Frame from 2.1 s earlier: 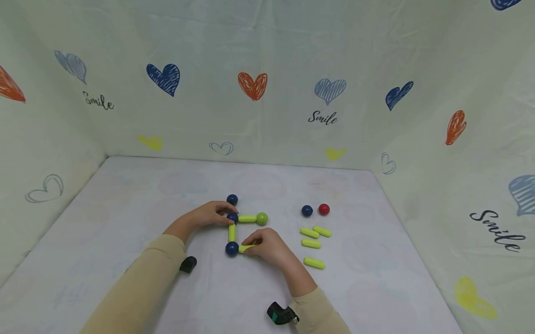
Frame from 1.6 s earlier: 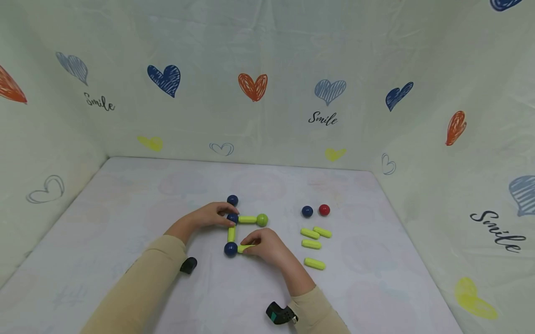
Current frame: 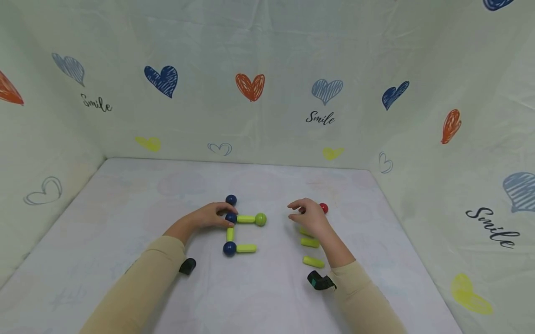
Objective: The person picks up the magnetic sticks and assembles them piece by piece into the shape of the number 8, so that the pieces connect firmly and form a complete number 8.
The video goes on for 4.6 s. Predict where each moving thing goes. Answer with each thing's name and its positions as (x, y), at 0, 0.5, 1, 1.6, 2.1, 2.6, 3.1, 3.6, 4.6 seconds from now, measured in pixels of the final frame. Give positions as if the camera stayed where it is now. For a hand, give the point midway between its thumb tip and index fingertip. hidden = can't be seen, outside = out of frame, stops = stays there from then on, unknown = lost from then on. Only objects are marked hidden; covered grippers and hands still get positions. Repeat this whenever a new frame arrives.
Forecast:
dark blue magnetic ball: (303, 211) (306, 210) (306, 210) (305, 210) (299, 211) (288, 215) (278, 223) (271, 233) (266, 243)
right hand: (286, 214) (295, 211) (296, 212) (295, 214) (290, 215) (281, 219) (272, 228) (264, 237) (261, 248)

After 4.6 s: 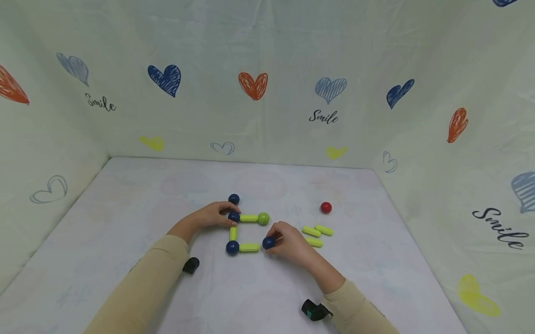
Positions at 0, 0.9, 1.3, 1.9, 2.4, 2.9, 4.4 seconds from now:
lime green magnetic stick: (316, 263) (316, 263) (316, 263) (316, 263) (316, 263) (316, 262) (297, 243)
right hand: (264, 248) (261, 252) (272, 247) (287, 245) (299, 255) (307, 263) (289, 246)

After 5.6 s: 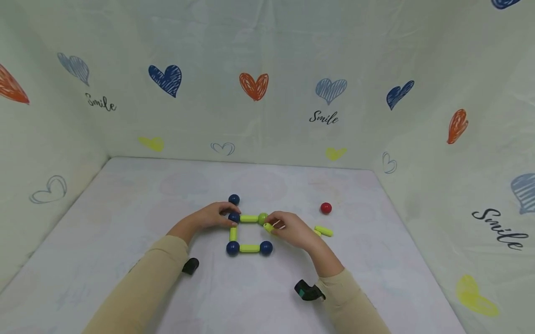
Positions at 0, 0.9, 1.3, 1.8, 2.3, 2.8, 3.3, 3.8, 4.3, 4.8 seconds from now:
right hand: (265, 229) (263, 225) (262, 225) (261, 228) (260, 228) (260, 228) (265, 226) (279, 232) (294, 238) (304, 240)

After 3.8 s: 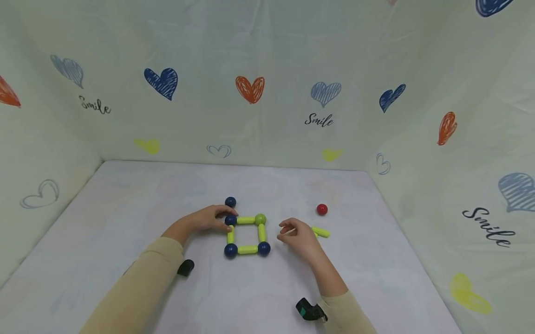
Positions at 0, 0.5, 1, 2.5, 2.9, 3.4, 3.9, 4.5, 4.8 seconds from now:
magnetic stick and ball assembly: (241, 230) (240, 230) hidden (248, 230) (253, 229) stops
lime green magnetic stick: (247, 250) (247, 250) (247, 250) (256, 248) (260, 248) stops
dark blue magnetic ball: (264, 249) (264, 249) (264, 249) (272, 246) (277, 248) stops
lime green magnetic stick: (262, 233) (262, 233) (262, 233) (269, 230) (274, 229) stops
lime green magnetic stick: (311, 243) (310, 242) (309, 241) (289, 243) (277, 246) (265, 254) (255, 261) (250, 266) (248, 268)
right hand: (276, 233) (291, 239) (300, 241) (285, 244) (273, 246) (259, 252) (251, 260) (246, 265) (245, 267)

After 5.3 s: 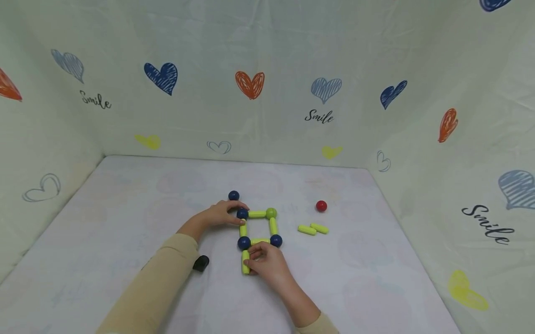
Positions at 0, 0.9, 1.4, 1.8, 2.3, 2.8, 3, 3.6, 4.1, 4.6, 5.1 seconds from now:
dark blue magnetic ball: (233, 196) (233, 196) (233, 196) (233, 196) (233, 196) (233, 196) (233, 196) (233, 197) (234, 196) (236, 197) (244, 198)
left hand: (244, 218) (243, 218) (241, 216) (236, 214) (228, 211) (220, 208) (216, 207) (206, 207) (204, 208) (210, 206) (221, 205)
right hand: (242, 261) (241, 259) (241, 256) (245, 244) (243, 219) (236, 205) (233, 201) (230, 197) (228, 196) (231, 197) (238, 198)

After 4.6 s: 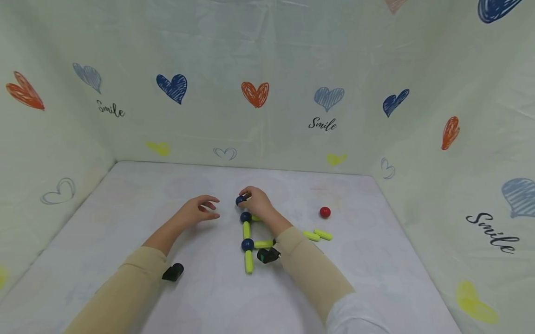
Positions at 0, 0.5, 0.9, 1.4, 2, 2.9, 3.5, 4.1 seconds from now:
magnetic stick and ball assembly: (255, 227) (255, 227) (255, 227) (255, 227) (255, 227) (257, 226) (259, 223) (260, 217)
lime green magnetic stick: (263, 244) (263, 244) (263, 244) (263, 244) (263, 244) (264, 242) (266, 238) (267, 232)
dark blue magnetic ball: (279, 243) (279, 243) (279, 243) (279, 243) (278, 242) (278, 240) (280, 236) (282, 231)
lime green magnetic stick: (276, 230) (276, 230) (276, 230) hidden hidden (276, 227) (278, 223) (280, 217)
lime green magnetic stick: (249, 262) (249, 262) (249, 262) (249, 262) (249, 262) (249, 261) (251, 255) (254, 248)
dark blue magnetic ball: (241, 201) (249, 202) (252, 207) (256, 217) (258, 235) (258, 257) stops
left hand: (215, 210) (226, 209) (232, 211) (242, 215) (245, 227) (246, 241) (251, 240) (253, 233)
right hand: (236, 201) (243, 202) (247, 206) (251, 218) (253, 235) (253, 258) stops

